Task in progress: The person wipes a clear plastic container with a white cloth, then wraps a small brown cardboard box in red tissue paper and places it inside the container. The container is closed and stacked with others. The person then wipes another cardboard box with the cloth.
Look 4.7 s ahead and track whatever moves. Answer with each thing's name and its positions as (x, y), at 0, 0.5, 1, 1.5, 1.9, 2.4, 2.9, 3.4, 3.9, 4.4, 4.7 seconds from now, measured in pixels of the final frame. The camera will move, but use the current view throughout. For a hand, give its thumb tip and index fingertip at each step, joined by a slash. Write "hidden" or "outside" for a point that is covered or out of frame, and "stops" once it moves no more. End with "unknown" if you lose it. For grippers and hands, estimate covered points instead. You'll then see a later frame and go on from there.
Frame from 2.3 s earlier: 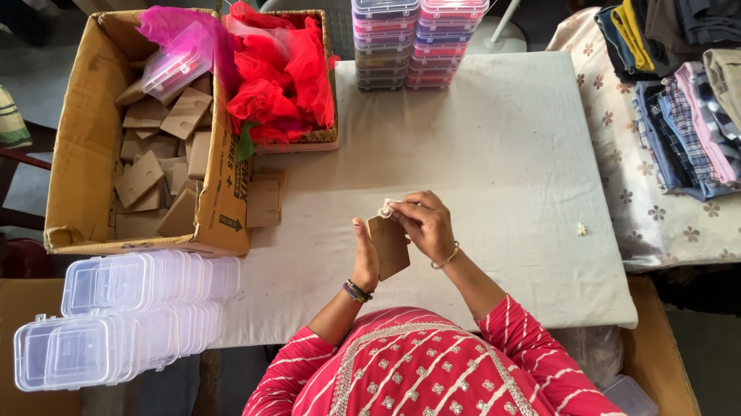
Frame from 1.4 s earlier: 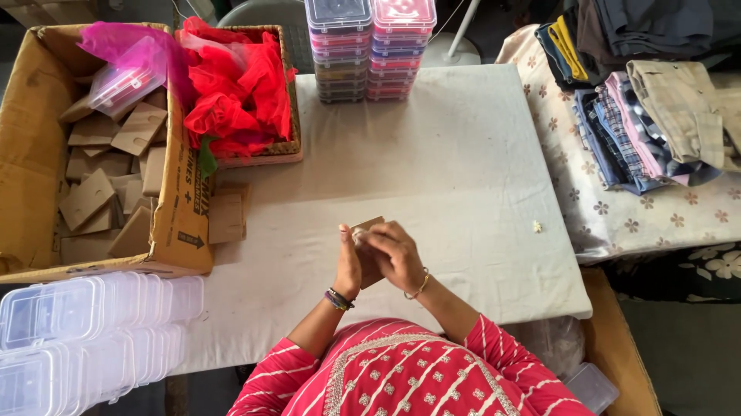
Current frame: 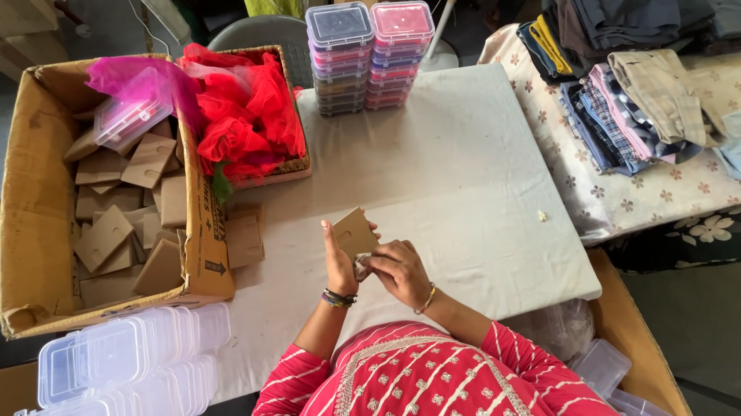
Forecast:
small flat brown cardboard box: (354, 238) (346, 243) (349, 241) (355, 244) (358, 243) (363, 255) (360, 249) (361, 250) (365, 255) (368, 267) (373, 267)
small white cloth: (362, 265) (374, 248) (367, 255) (374, 246) (364, 259) (365, 247) (356, 262) (368, 246) (371, 243) (351, 247) (371, 227)
left hand: (319, 225)/(362, 213) (307, 226)/(347, 212) (307, 226)/(349, 210) (318, 228)/(359, 212) (326, 233)/(364, 218) (331, 234)/(369, 223) (325, 236)/(363, 223) (333, 236)/(362, 218) (336, 240)/(365, 222) (347, 249)/(372, 241) (338, 245)/(370, 230)
right hand: (373, 269)/(364, 259) (387, 251)/(379, 241) (376, 260)/(372, 250) (375, 259)/(369, 253) (369, 262)/(359, 251) (376, 262)/(373, 258) (372, 273)/(357, 258) (380, 254)/(371, 243) (382, 251)/(374, 239) (355, 251)/(352, 240) (372, 232)/(372, 221)

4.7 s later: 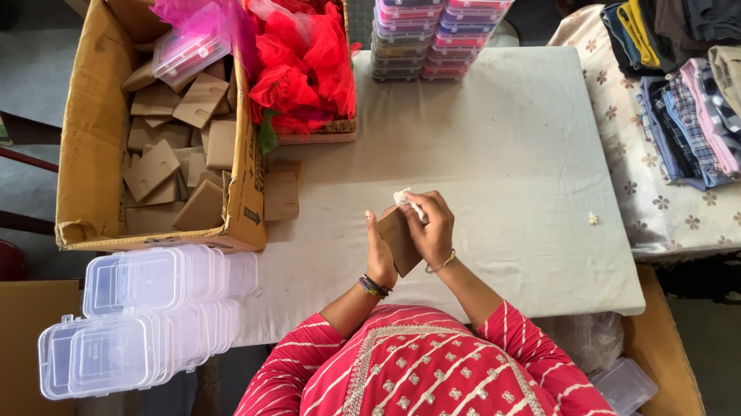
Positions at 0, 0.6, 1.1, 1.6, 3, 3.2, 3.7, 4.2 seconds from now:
small flat brown cardboard box: (399, 240) (396, 244) (398, 238) (405, 230) (408, 235) (406, 233) (391, 226) (393, 226)
small white cloth: (404, 200) (381, 210) (394, 203) (405, 190) (406, 205) (406, 205) (408, 209) (397, 219)
left hand: (368, 213)/(402, 203) (361, 209)/(398, 196) (374, 207)/(402, 202) (383, 211)/(403, 207) (386, 213)/(408, 207) (379, 212)/(406, 205) (363, 206)/(392, 191) (364, 208)/(393, 192)
right hand: (404, 205)/(407, 194) (393, 219)/(386, 206) (404, 214)/(398, 200) (412, 200)/(414, 191) (409, 206)/(407, 199) (417, 209)/(412, 197) (416, 214)/(413, 202) (409, 234)/(398, 221)

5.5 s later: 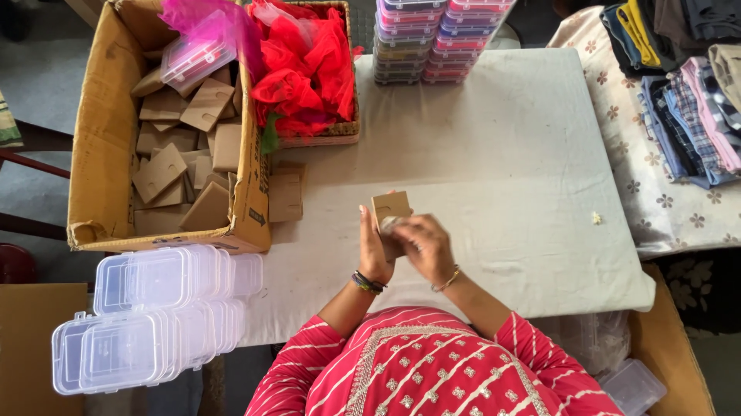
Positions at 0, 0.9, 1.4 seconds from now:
right hand: (401, 237)/(395, 226) (397, 244)/(390, 237) (397, 222)/(393, 214)

